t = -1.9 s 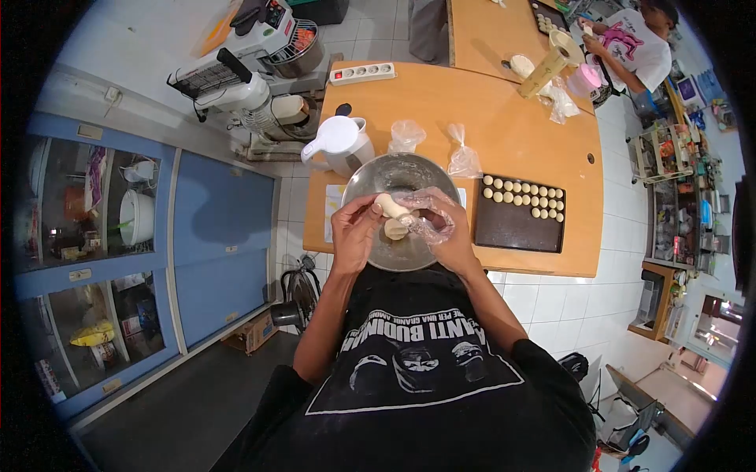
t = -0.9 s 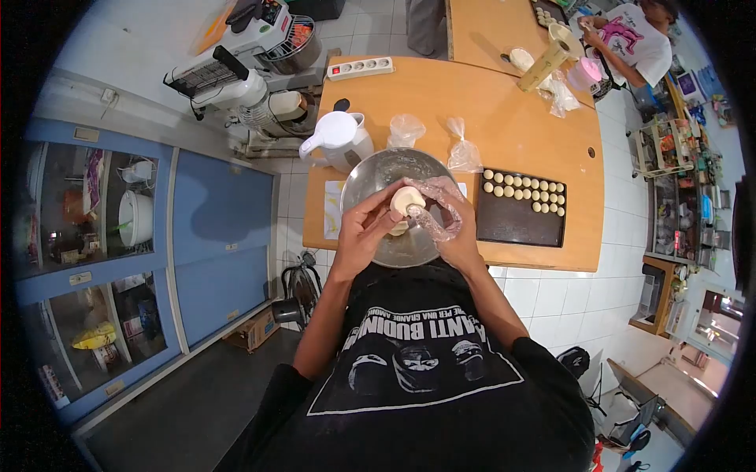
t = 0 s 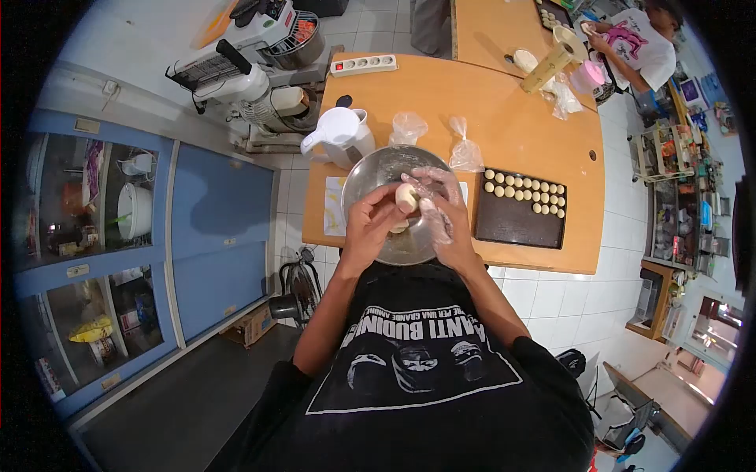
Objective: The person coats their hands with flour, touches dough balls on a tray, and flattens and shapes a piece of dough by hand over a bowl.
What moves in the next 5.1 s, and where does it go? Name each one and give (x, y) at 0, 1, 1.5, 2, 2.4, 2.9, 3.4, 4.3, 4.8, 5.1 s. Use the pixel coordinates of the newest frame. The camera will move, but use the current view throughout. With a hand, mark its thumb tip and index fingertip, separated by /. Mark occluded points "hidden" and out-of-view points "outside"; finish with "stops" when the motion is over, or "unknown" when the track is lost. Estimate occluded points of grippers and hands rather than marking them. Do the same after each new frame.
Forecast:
left hand: (405, 207)/(407, 187) (394, 205)/(401, 190) (396, 199)/(400, 184) (395, 192)/(401, 179) (403, 202)/(408, 188) (398, 205)/(405, 189) (396, 209)/(398, 185) (402, 205)/(407, 190) (413, 206)/(408, 187) (412, 211)/(410, 190)
right hand: (416, 209)/(412, 183) (417, 205)/(417, 192) (413, 214)/(421, 184) (423, 215)/(421, 186) (420, 218)/(418, 187) (418, 217)/(420, 194) (417, 213)/(416, 195) (426, 222)/(421, 198) (427, 210)/(426, 187) (428, 210)/(425, 191)

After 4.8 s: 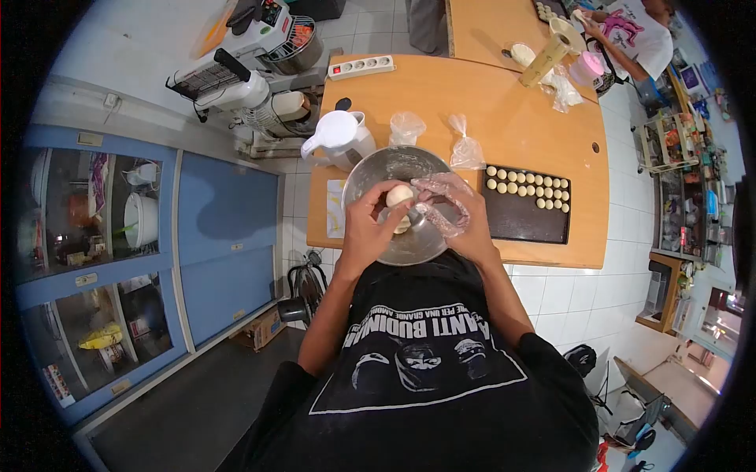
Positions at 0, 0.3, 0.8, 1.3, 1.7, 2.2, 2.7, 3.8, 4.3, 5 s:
small piece of pale dough: (399, 197) (413, 198) (397, 206) hidden hidden hidden hidden hidden hidden (361, 189)
left hand: (410, 206)/(404, 188) (408, 211)/(406, 191) (376, 194)/(395, 186) (384, 202)/(411, 170) (406, 203)/(398, 160) (386, 165)/(382, 124) (387, 160)/(384, 124) (397, 199)/(398, 164) (398, 199)/(395, 161) (350, 152)/(367, 125)
right hand: (423, 210)/(421, 186) (425, 210)/(420, 190) (409, 220)/(409, 204) (375, 214)/(377, 156) (380, 214)/(385, 143) (398, 189)/(399, 126) (383, 213)/(396, 134) (380, 205)/(383, 137) (370, 209)/(373, 142) (394, 198)/(381, 158)

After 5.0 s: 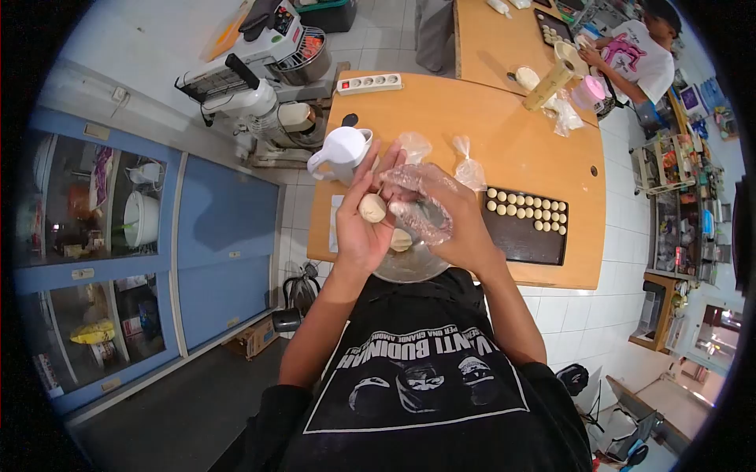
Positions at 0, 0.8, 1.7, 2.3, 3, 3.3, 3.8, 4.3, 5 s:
small piece of pale dough: (372, 208) (378, 218) (389, 213) (391, 212) (395, 213) (399, 212) (405, 211) (405, 215) (388, 207)
left hand: (364, 171)/(381, 146) (361, 180)/(388, 152) (379, 188)/(393, 161) (380, 201)/(390, 163) (389, 203)/(397, 169) (391, 202)/(401, 167) (399, 211)/(416, 177) (397, 208)/(416, 181) (384, 202)/(397, 174)
right hand: (405, 219)/(396, 180) (394, 235)/(394, 209) (409, 229)/(404, 204) (406, 217)/(405, 205) (410, 224)/(409, 204) (414, 217)/(412, 204) (417, 214)/(417, 200) (417, 220)/(416, 205) (400, 236)/(398, 220)

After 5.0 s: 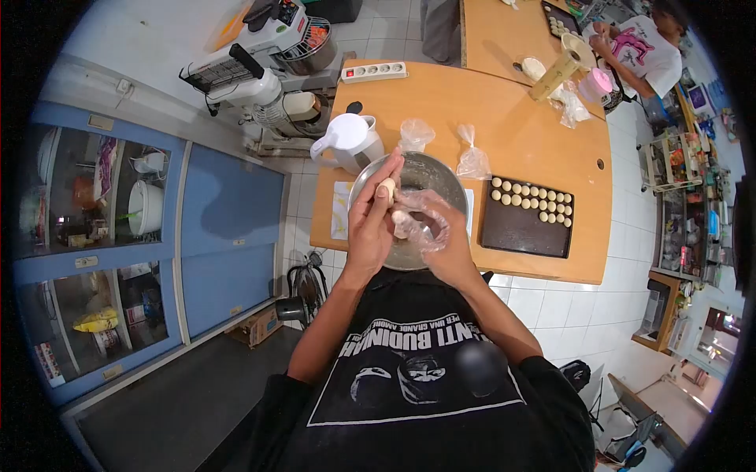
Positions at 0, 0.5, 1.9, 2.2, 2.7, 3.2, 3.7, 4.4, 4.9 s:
small piece of pale dough: (386, 190) (398, 195) (381, 235) (396, 226) (394, 221) (392, 215) (383, 220) (367, 217) (381, 199)
left hand: (381, 185)/(396, 157) (389, 191)/(406, 162) (357, 181)/(401, 161) (371, 180)/(413, 170) (339, 188)/(394, 159) (335, 172)/(395, 148) (328, 180)/(384, 155) (322, 180)/(369, 159) (324, 171)/(379, 150)
right hand: (398, 219)/(397, 203) (411, 204)/(411, 196) (394, 237)/(385, 219) (413, 168)/(409, 150) (357, 184)/(371, 134) (417, 136)/(397, 128) (402, 225)/(393, 200) (388, 252)/(378, 224) (395, 215)/(389, 189)

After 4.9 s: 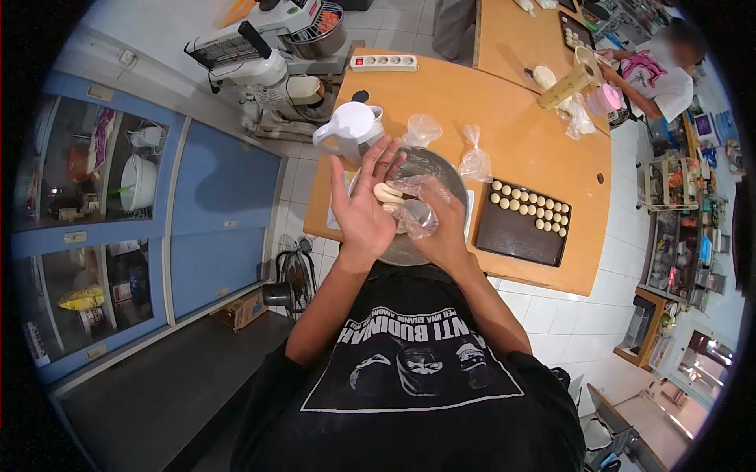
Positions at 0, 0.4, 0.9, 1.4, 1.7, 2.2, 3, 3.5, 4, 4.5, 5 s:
small piece of pale dough: (387, 194) (408, 205) (400, 204) (397, 198) (397, 203) (403, 214) (401, 205) (406, 201) stops
left hand: (332, 159)/(389, 143) (413, 221)/(406, 192) (389, 212)/(398, 190) (378, 193)/(383, 181) (381, 193)/(386, 186) (395, 197)/(392, 173) (393, 204)/(399, 192) (401, 202)/(407, 189) (398, 205)/(402, 190) (393, 204)/(399, 189) (405, 211)/(407, 193)
right hand: (400, 211)/(397, 184) (416, 216)/(415, 194) (411, 212)/(410, 193) (412, 214)/(415, 194) (416, 215)/(416, 201) (411, 226)/(407, 200) (419, 220)/(413, 203) (427, 222)/(422, 200) (417, 225)/(414, 202) (417, 214)/(414, 192) (422, 214)/(420, 198)

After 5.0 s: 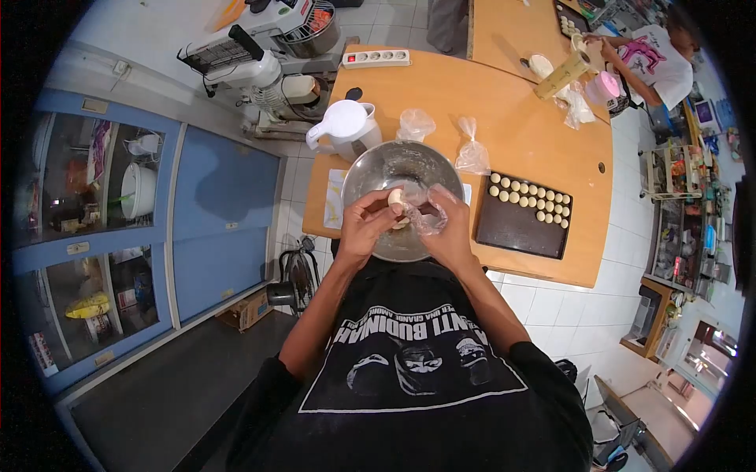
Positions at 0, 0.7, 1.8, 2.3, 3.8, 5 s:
left hand: (397, 209)/(398, 191) (393, 198)/(398, 181) (383, 204)/(389, 187) (383, 203)/(387, 190) (390, 206)/(393, 197) (380, 198)/(381, 188)
right hand: (414, 211)/(411, 196) (421, 217)/(414, 196) (413, 218)/(407, 200) (402, 223)/(403, 201) (419, 217)/(415, 200) (402, 221)/(399, 191)

